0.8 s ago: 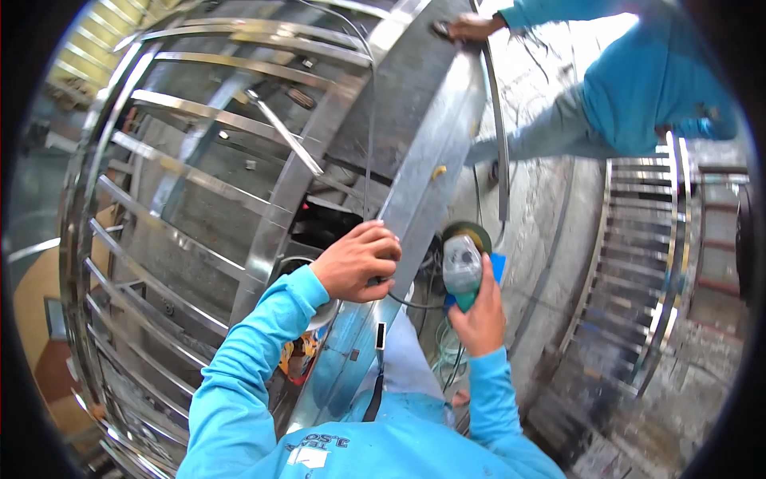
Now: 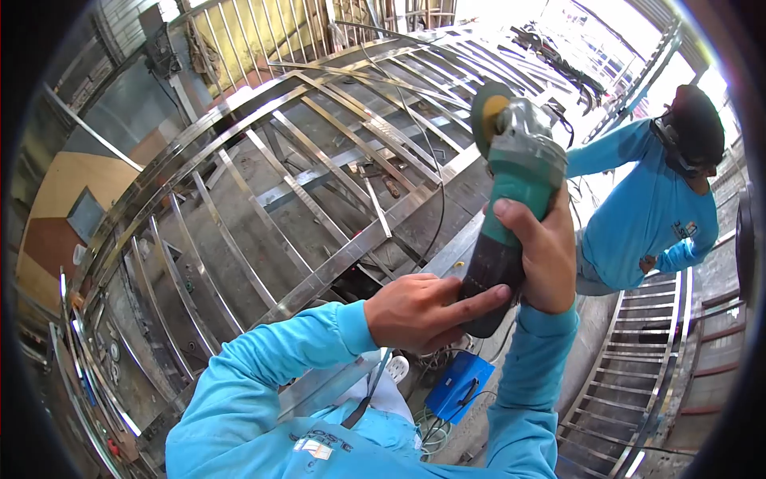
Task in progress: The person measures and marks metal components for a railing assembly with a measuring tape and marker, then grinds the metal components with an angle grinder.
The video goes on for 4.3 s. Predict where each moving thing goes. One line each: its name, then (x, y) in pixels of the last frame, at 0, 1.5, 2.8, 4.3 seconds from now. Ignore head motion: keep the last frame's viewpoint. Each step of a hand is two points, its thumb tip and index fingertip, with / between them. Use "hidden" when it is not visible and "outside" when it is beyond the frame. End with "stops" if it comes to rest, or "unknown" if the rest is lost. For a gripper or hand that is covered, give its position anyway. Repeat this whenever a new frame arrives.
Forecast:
green angle grinder: (517, 198) (406, 194) (487, 170) hidden
metal F-clamp with orange and black handle: hidden (541, 235) (560, 369) (522, 327)
left hand: (455, 327)/(504, 291) (396, 239)/(382, 223) (477, 200)/(459, 183) (501, 323)/(507, 334)
right hand: (505, 203)/(524, 168) (536, 298)/(529, 304) (533, 421)/(525, 422) (508, 384)/(498, 390)

